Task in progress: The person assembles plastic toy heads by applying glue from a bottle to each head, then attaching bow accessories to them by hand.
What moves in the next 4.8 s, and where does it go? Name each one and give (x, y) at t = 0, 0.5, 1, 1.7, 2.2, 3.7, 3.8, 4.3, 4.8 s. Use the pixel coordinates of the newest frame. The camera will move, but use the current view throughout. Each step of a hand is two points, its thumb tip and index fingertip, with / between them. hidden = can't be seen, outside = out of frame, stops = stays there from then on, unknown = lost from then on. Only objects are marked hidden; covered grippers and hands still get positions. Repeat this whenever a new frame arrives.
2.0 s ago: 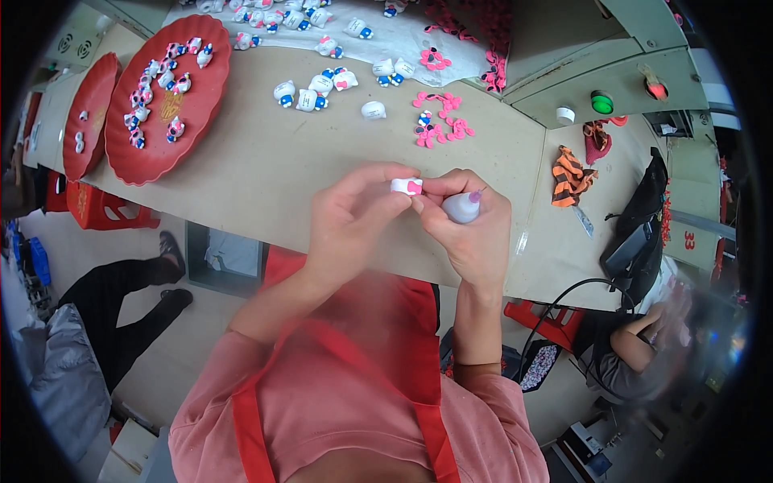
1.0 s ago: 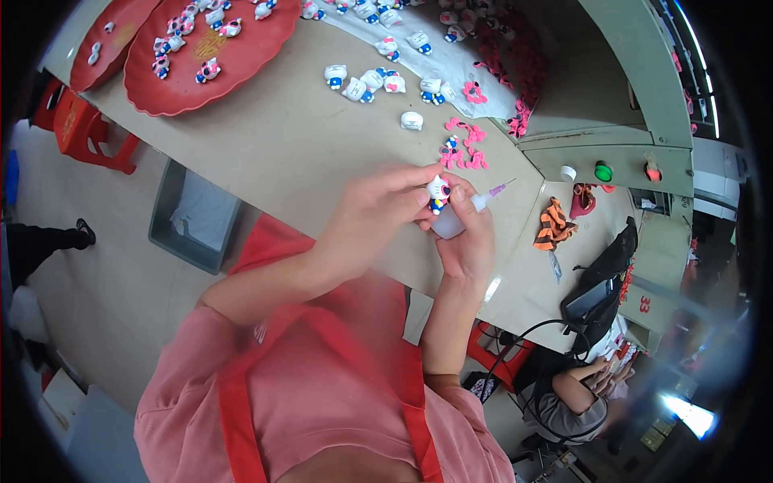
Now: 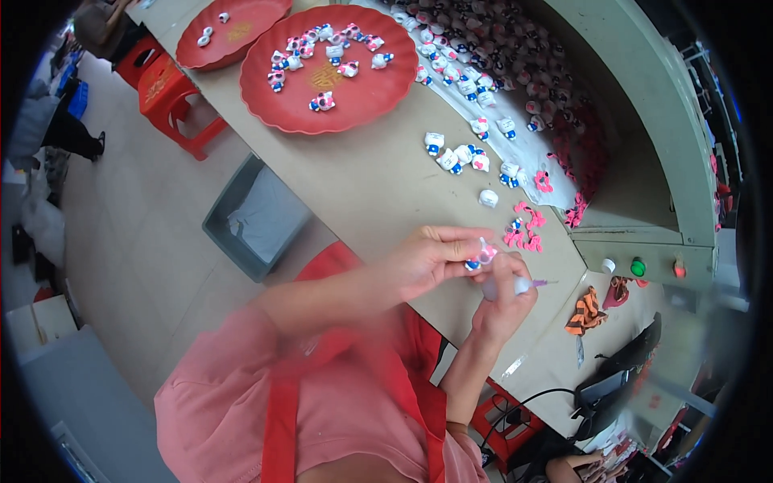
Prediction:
translucent glue bottle with purple needle tip: (510, 286) (498, 286) (528, 275) (522, 337) (521, 331) (524, 309) (524, 287) (532, 269) (526, 294)
white and blue cat toy: (434, 142) (435, 135) (496, 267) (499, 253) (502, 256) (491, 241) (482, 233) (480, 237) (499, 256)
small pink bow accessory: hidden hidden hidden hidden hidden hidden hidden (520, 251) (492, 262)
left hand: (474, 238)/(489, 231) (430, 144)/(446, 131) (480, 258)/(492, 242) (487, 271)/(499, 236) (486, 272)/(500, 237) (475, 252)/(489, 223) (469, 244)/(481, 218) (467, 247)/(476, 222) (478, 266)/(491, 238)
right hand: (500, 258)/(496, 250) (480, 275)/(500, 252) (526, 281)/(534, 259) (514, 328)/(529, 317) (517, 319)/(526, 310) (523, 299)/(524, 294) (522, 286)/(521, 279) (523, 258)/(529, 252) (497, 272)/(501, 266)

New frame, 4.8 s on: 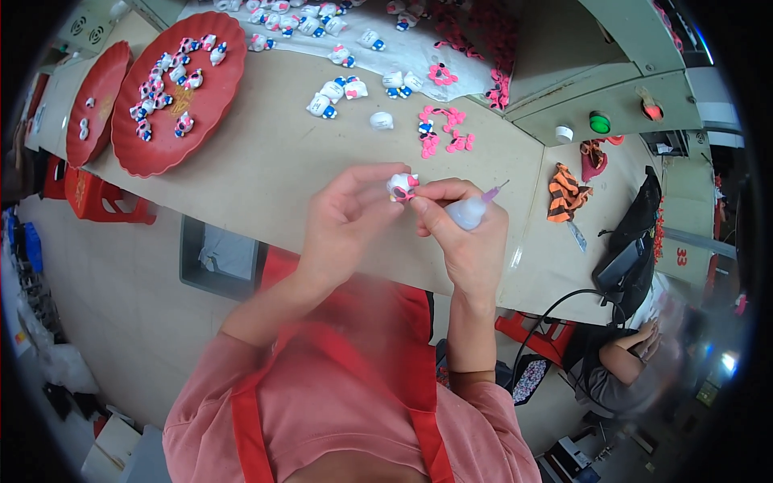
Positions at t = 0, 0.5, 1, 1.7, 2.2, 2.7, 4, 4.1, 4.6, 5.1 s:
translucent glue bottle with purple needle tip: (466, 213) (453, 211) (462, 208) (454, 203) (436, 193) (442, 195) (454, 251) (456, 251) (462, 246) (466, 247)
white and blue cat toy: (402, 187) (386, 184) (409, 186) (396, 180) (379, 174) (158, 108) hidden hidden hidden hidden
white and blue cat toy: (321, 106) (321, 106) (321, 106) (321, 106) (321, 106) (321, 106) (382, 168) (378, 166) (383, 167) (388, 167)
left hand: (395, 205)/(397, 167) (380, 201)/(386, 167) (399, 196)/(405, 172) (383, 186)/(395, 166) (366, 178)/(377, 158) (297, 90)/(278, 70) (376, 191)/(376, 145) stops
right hand: (419, 203)/(422, 193) (405, 197)/(415, 188) (417, 198)/(423, 184) (411, 191)/(415, 180) (390, 184)/(394, 175) (405, 189)/(417, 167) (435, 235)/(452, 223) (436, 236)/(453, 224) (446, 232)/(458, 218) (446, 234)/(459, 219)

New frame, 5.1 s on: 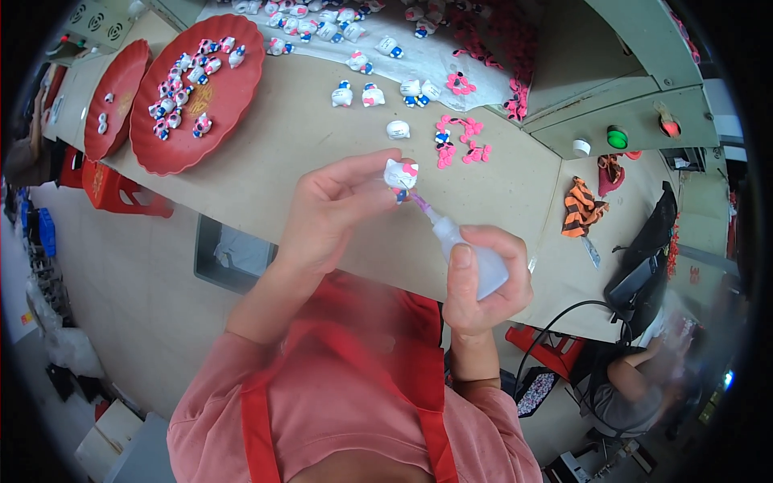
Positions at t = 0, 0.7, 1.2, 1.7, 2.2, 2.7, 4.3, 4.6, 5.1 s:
translucent glue bottle with purple needle tip: (475, 261) (519, 186) (483, 220) (505, 233) (530, 240) (500, 246) (488, 202) (504, 286) (489, 286)
white and blue cat toy: (401, 176) (410, 181) (423, 193) (444, 197) (475, 207) (430, 216) hidden hidden hidden
white and blue cat toy: (342, 94) (342, 94) (342, 94) (342, 94) (342, 94) (342, 94) (405, 163) (427, 181) (416, 186)
small pink bow accessory: hidden (479, 164) (421, 203) (450, 209) (476, 219) (435, 228) hidden hidden hidden
left hand: (386, 196)/(394, 152) (400, 201)/(404, 161) (409, 209)/(416, 175) (436, 211)/(447, 179) (464, 221)/(478, 191) (418, 224)/(433, 194) (387, 165)/(405, 134) (418, 207)/(418, 153) (412, 213)/(416, 161)
right hand: (456, 247)/(469, 232) (485, 178)/(490, 171) (434, 209)/(441, 204) (453, 214)/(464, 198) (484, 223)/(496, 212) (445, 236)/(453, 226) (468, 217)/(481, 178) (490, 273)/(513, 251) (470, 272)/(491, 257)

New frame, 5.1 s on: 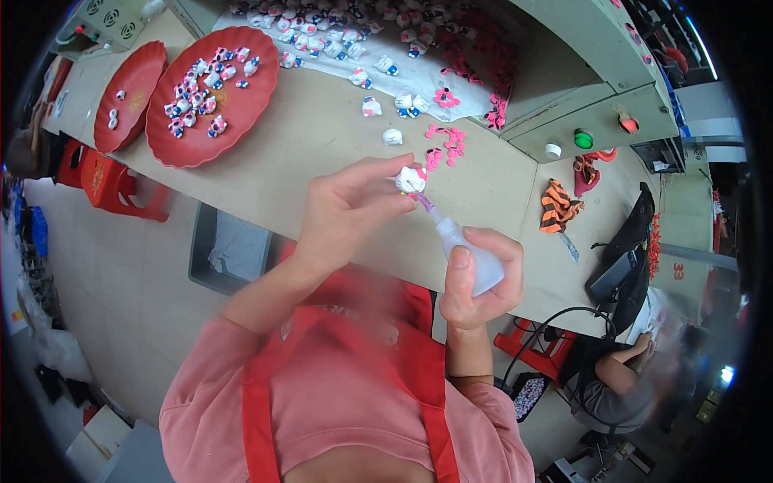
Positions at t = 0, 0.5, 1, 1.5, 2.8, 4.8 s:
translucent glue bottle with purple needle tip: (472, 260) (480, 263) (481, 262) (464, 174) (460, 203) (479, 219)
white and blue cat toy: (411, 181) (407, 178) (410, 178) (392, 171) (403, 181) hidden
white cat toy head: (391, 136) (391, 136) (391, 136) (391, 136) (391, 136) (349, 140)
left hand: (407, 201)/(411, 160) (399, 197)/(404, 155) (400, 194)/(408, 155) (387, 184)/(392, 156) (398, 197)/(408, 168) (353, 157)/(352, 124)
right hand: (456, 249)/(473, 234) (462, 251)/(477, 238) (465, 249)/(478, 236) (446, 170)/(457, 165) (417, 191)/(425, 187) (475, 222)/(490, 195)

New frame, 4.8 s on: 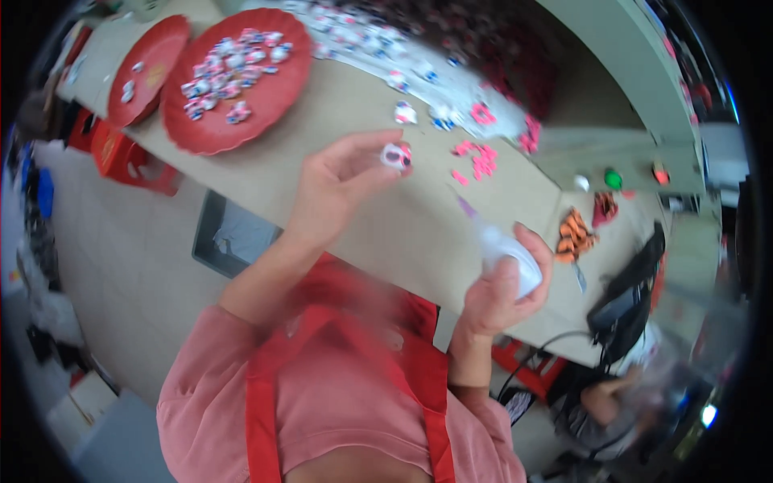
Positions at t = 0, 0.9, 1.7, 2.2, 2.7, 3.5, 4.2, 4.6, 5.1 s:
translucent glue bottle with purple needle tip: (510, 260) (478, 220) (470, 210) (467, 208) (482, 219) (490, 224) (478, 244) (508, 236) (512, 263)
white cat toy head: (395, 156) (420, 205) (432, 199) (419, 207) (414, 201) (450, 214) (450, 230) (437, 220) (455, 224)
left hand: (396, 174)/(399, 138) (407, 216)/(419, 190) (420, 217)/(427, 204) (413, 213)/(423, 196) (413, 210)/(425, 188) (450, 228)/(458, 209) (452, 243)/(463, 222) (430, 232)/(436, 218) (444, 234)/(451, 216)
right hand: (506, 262)/(524, 236) (453, 219)/(468, 197) (441, 210)/(459, 194) (437, 205)/(446, 194) (451, 220)/(471, 200) (464, 220)/(481, 208) (467, 237)/(484, 230) (493, 246)/(513, 223) (503, 269)/(517, 249)

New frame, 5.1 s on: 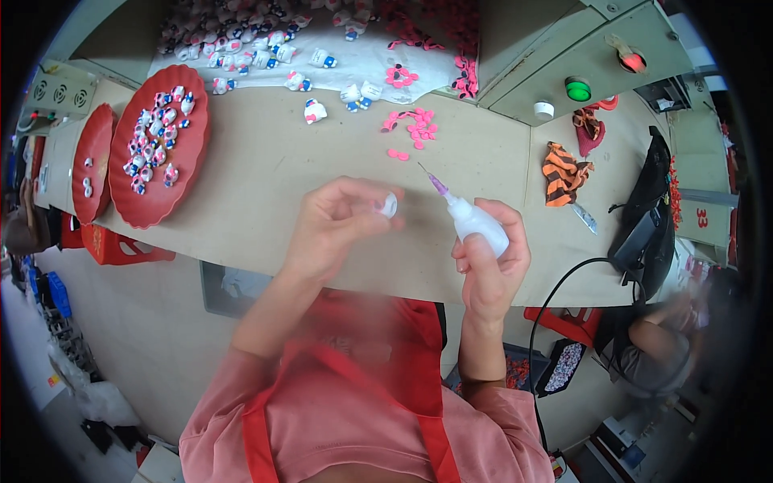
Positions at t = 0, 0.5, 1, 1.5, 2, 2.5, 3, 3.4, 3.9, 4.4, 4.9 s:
translucent glue bottle with purple needle tip: (476, 225) (450, 201) (509, 268) (472, 299) (465, 297) (467, 295) (462, 296) (464, 287) (460, 231) (463, 234) (468, 242)
white cat toy head: (386, 205) (383, 224) (415, 217) (404, 219) (393, 222) (393, 220) (387, 217) (388, 217) (394, 215) (404, 226) (391, 216)
left hand: (381, 220)/(382, 197) (372, 229)/(382, 203) (402, 228)/(406, 227) unknown
right hand: (465, 237)/(479, 206) (442, 207)/(458, 180) (489, 277)/(517, 247) (455, 291)/(473, 273) (447, 287)/(461, 274) (448, 283)/(464, 271) (444, 284)/(458, 272) (444, 276)/(458, 256) (421, 239)/(441, 210) (414, 235)/(426, 217) (435, 229)/(435, 213)

